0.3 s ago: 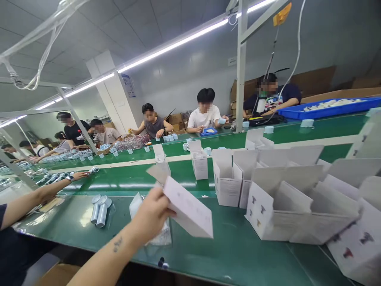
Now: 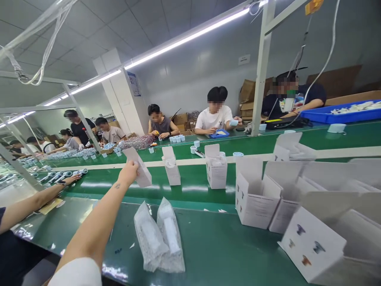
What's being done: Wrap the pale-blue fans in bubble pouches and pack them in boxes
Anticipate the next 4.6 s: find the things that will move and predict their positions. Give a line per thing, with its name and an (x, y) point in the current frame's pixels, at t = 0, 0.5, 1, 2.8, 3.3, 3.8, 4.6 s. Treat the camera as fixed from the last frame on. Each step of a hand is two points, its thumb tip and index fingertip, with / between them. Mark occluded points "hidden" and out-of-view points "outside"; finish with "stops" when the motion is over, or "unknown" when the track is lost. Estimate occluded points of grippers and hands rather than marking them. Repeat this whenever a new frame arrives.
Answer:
bubble-wrapped pale-blue fan: (170, 234) (170, 234) (179, 227) hidden hidden hidden hidden
white product box: (314, 244) (314, 244) (289, 282) (120, 172) stops
bubble-wrapped pale-blue fan: (149, 237) (149, 237) (149, 237) (149, 237) (149, 237) (144, 227) outside
white product box: (257, 199) (257, 199) (257, 199) (257, 199) (257, 199) (239, 215) (204, 249)
left hand: (137, 173)/(138, 172) (149, 178)/(153, 173) (168, 217)/(181, 210) (115, 177)/(116, 178) (118, 171)/(120, 172) (155, 252)/(174, 249) (167, 209)/(183, 212)

